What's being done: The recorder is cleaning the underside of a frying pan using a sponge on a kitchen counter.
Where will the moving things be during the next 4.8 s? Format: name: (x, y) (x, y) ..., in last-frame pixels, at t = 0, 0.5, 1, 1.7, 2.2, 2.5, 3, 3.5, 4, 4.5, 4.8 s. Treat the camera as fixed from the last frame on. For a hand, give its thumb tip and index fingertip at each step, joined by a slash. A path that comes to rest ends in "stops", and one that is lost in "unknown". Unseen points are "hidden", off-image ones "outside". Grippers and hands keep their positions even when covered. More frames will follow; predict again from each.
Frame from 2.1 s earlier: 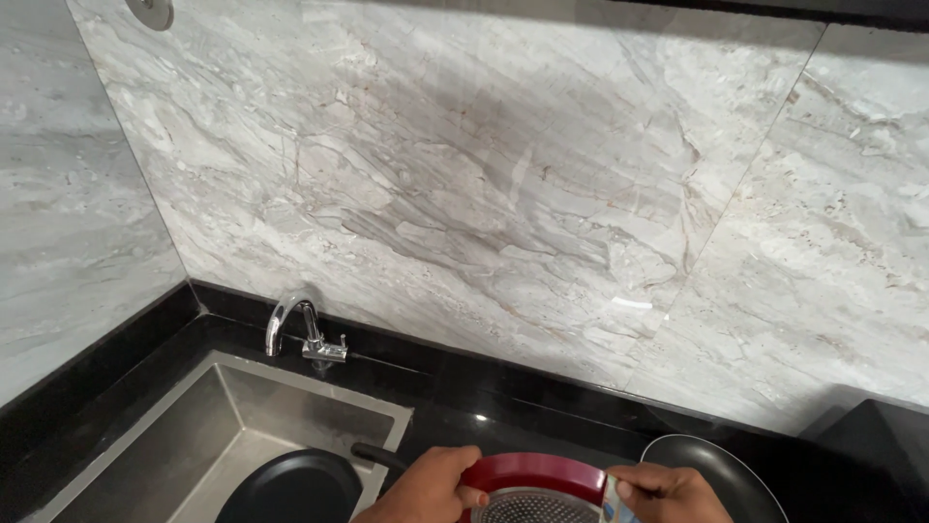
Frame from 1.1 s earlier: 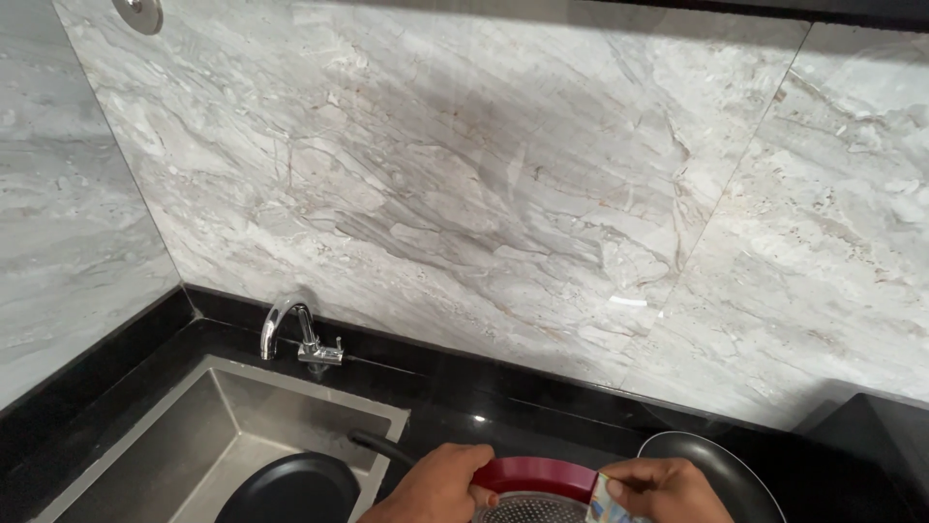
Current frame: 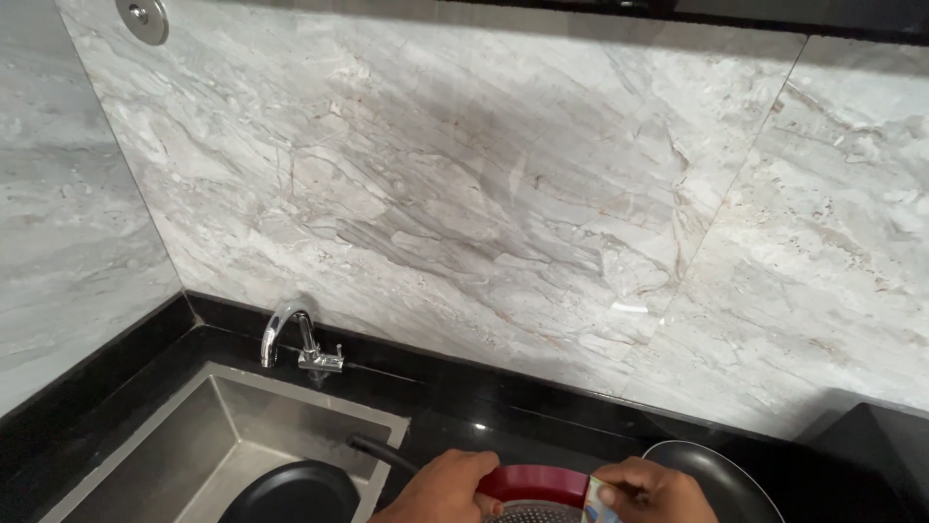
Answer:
red frying pan: (534, 501) (546, 497) (542, 499) (544, 500) (550, 501) (551, 502) (550, 502) (553, 495) stops
green sponge with printed label: (601, 503) (617, 498) (597, 492) (592, 467) (596, 468) (594, 469) (599, 476) (603, 475) (602, 473) (604, 480) (597, 480)
left hand: (496, 505)/(490, 495) (498, 506)/(486, 495) (502, 496)/(488, 484) (504, 474)/(493, 456) (514, 476)/(500, 454) (516, 481)/(503, 460) (517, 488)/(501, 466) (520, 489)/(507, 469) (520, 487)/(509, 462) (500, 509)/(471, 485) (507, 510)/(479, 495)
right hand: (600, 488)/(597, 477) (616, 485)/(614, 475) (595, 472)/(592, 457) (582, 451)/(586, 437) (586, 460)/(585, 436) (586, 465)/(582, 441) (591, 463)/(584, 445) (595, 461)/(590, 452) (595, 459)/(590, 442) (605, 467)/(596, 460) (590, 465)/(589, 455)

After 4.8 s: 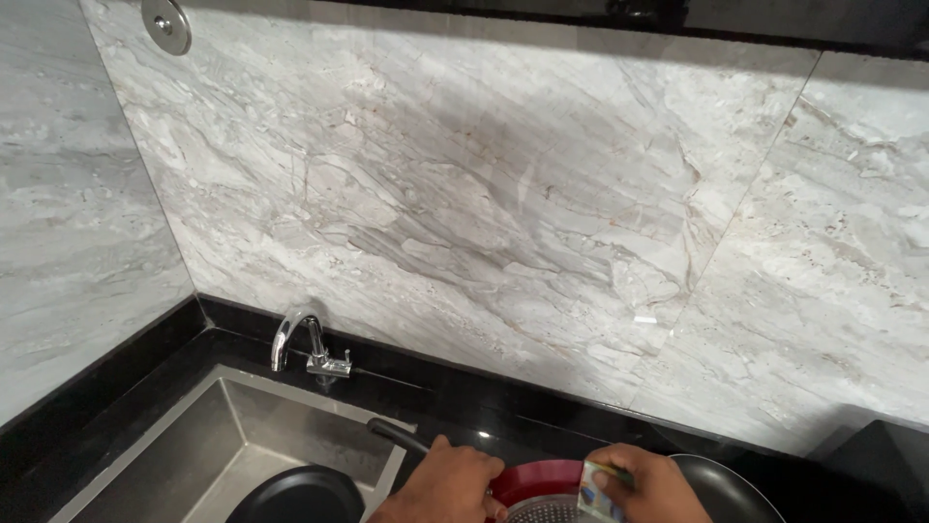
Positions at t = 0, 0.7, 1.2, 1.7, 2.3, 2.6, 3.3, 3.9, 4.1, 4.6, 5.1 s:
red frying pan: (550, 501) (560, 500) (561, 502) (546, 500) (617, 495) (618, 491) (613, 479) (586, 473) (587, 472) (582, 474) (572, 484)
green sponge with printed label: (599, 490) (608, 486) (596, 479) (562, 491) (544, 492) (539, 487) (526, 487) (505, 474) (520, 456) (509, 464) (508, 469)
left hand: (509, 516)/(481, 501) (509, 515)/(482, 507) (504, 515)/(485, 497) (515, 521)/(493, 500) (519, 514)/(499, 496) (510, 507)/(493, 490) (471, 513)/(459, 487) (459, 502)/(450, 495) (455, 505)/(451, 495) (456, 514)/(443, 512) outside/(447, 508)
right hand: (593, 474)/(591, 464) (608, 472)/(591, 456) (605, 470)/(590, 453) (568, 481)/(558, 463) (543, 495)/(537, 462) (543, 485)/(531, 454) (525, 494)/(520, 466) (506, 512)/(499, 496) (514, 506)/(514, 475) (512, 506)/(504, 484) (516, 511)/(504, 486)

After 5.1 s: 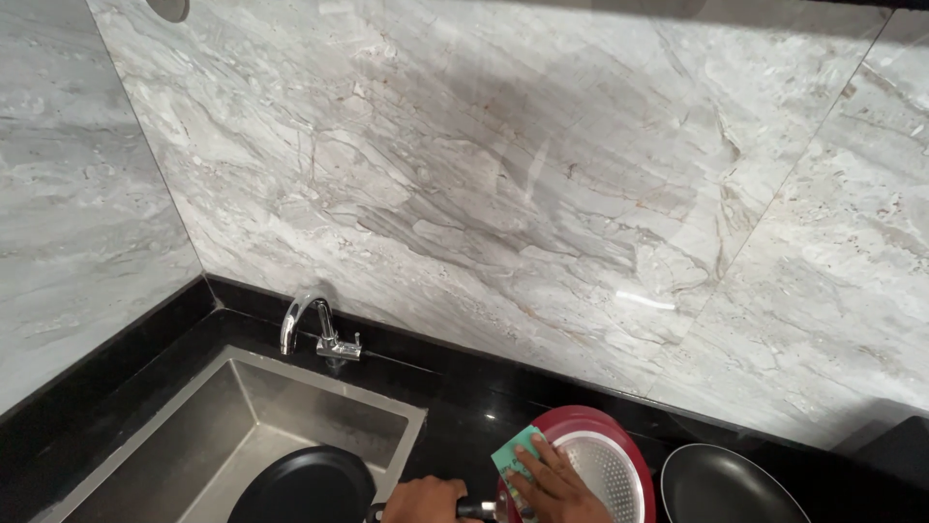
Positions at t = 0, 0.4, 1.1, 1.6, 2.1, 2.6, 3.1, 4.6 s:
red frying pan: (585, 471) (571, 468) (555, 468) (552, 477) (552, 481) (551, 485) stops
green sponge with printed label: (520, 456) (507, 459) (505, 472) (500, 485) (495, 483) (494, 487) (489, 485) (504, 465)
left hand: outside/(457, 494) (474, 521)/(448, 490) (463, 507)/(441, 506) (461, 516)/(447, 496) outside/(445, 497) outside/(443, 500) (481, 517)/(465, 484) (473, 508)/(477, 491)
right hand: (528, 498)/(515, 473) (514, 503)/(504, 475) (505, 508)/(498, 481) (496, 518)/(491, 494) (494, 518)/(486, 487) (491, 522)/(484, 493) (496, 518)/(487, 491) (501, 490)/(498, 470)

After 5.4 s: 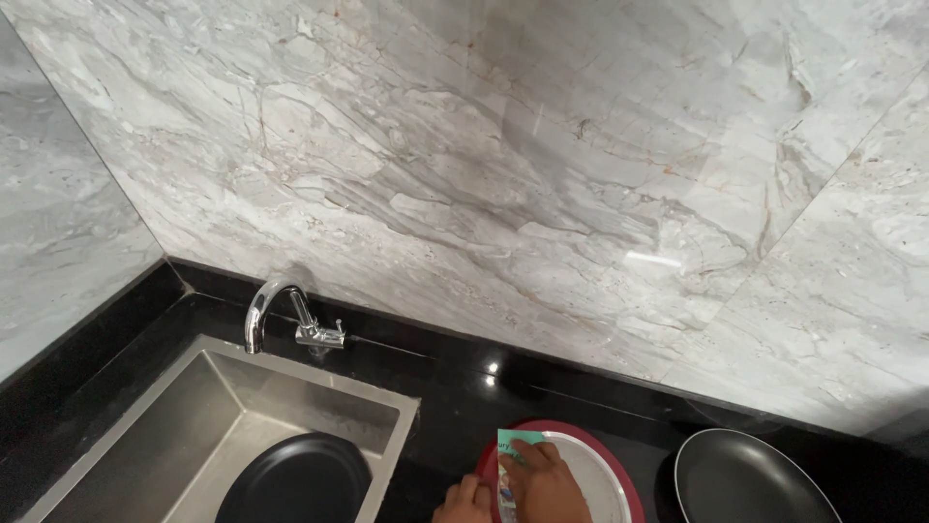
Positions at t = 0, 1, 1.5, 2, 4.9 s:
green sponge with printed label: (515, 453) (513, 450) (513, 445) (513, 454) (543, 434)
left hand: (482, 503)/(480, 495) (486, 485)/(488, 464) unknown
right hand: (514, 480)/(503, 459) (505, 488)/(501, 458) (515, 483)/(506, 459) (515, 495)/(508, 463) (540, 468)/(529, 447)

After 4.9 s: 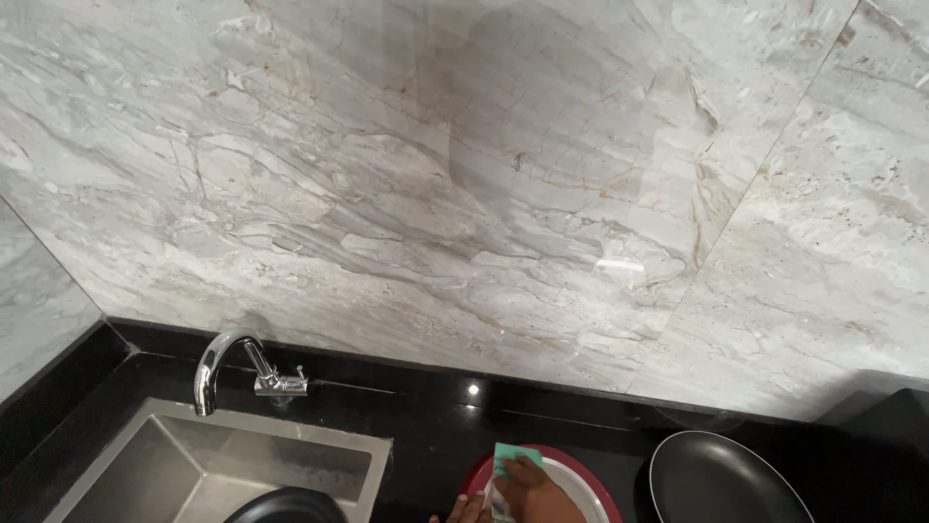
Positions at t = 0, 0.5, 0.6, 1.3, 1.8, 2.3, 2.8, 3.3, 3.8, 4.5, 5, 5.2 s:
red frying pan: hidden hidden hidden (539, 506) outside outside outside outside outside outside stops
green sponge with printed label: (512, 465) (517, 455) (509, 460) (521, 467) (520, 464) (515, 469) (532, 464) (532, 476) (533, 474) (536, 474) (543, 483) (536, 481)
right hand: (513, 502)/(499, 480) (523, 491)/(505, 469) (517, 495)/(499, 481) (531, 504)/(512, 481) (529, 505)/(513, 474) (529, 511)/(505, 481) (545, 502)/(527, 471) (534, 518)/(529, 480) (534, 518)/(523, 479) (536, 518)/(529, 482) outside/(537, 485) outside/(525, 492)

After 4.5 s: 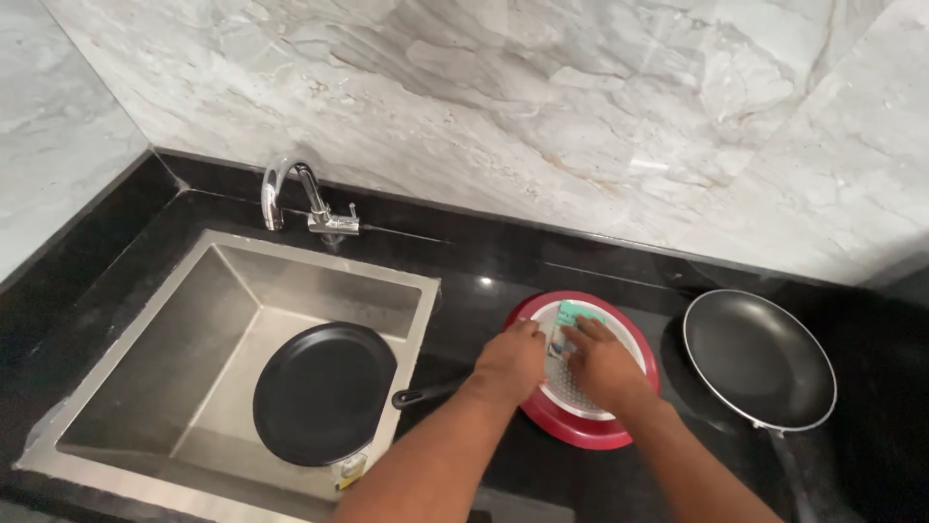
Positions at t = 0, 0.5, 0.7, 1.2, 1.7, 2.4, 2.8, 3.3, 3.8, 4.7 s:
left hand: (541, 375)/(539, 341) (532, 362)/(532, 350) (553, 363)/(537, 349) (537, 363)/(538, 344) (532, 354)/(538, 344) (531, 372)/(536, 345) (530, 379)/(536, 342) (532, 372)/(541, 342) (529, 375)/(540, 343) (536, 370)/(538, 343)
right hand: (570, 357)/(565, 329) (567, 362)/(573, 331) (562, 367)/(562, 336) (561, 361)/(562, 335) (571, 356)/(566, 323) (565, 358)/(565, 327) (572, 360)/(574, 328) (572, 367)/(570, 334) (576, 364)/(575, 334) (579, 341)/(593, 308)

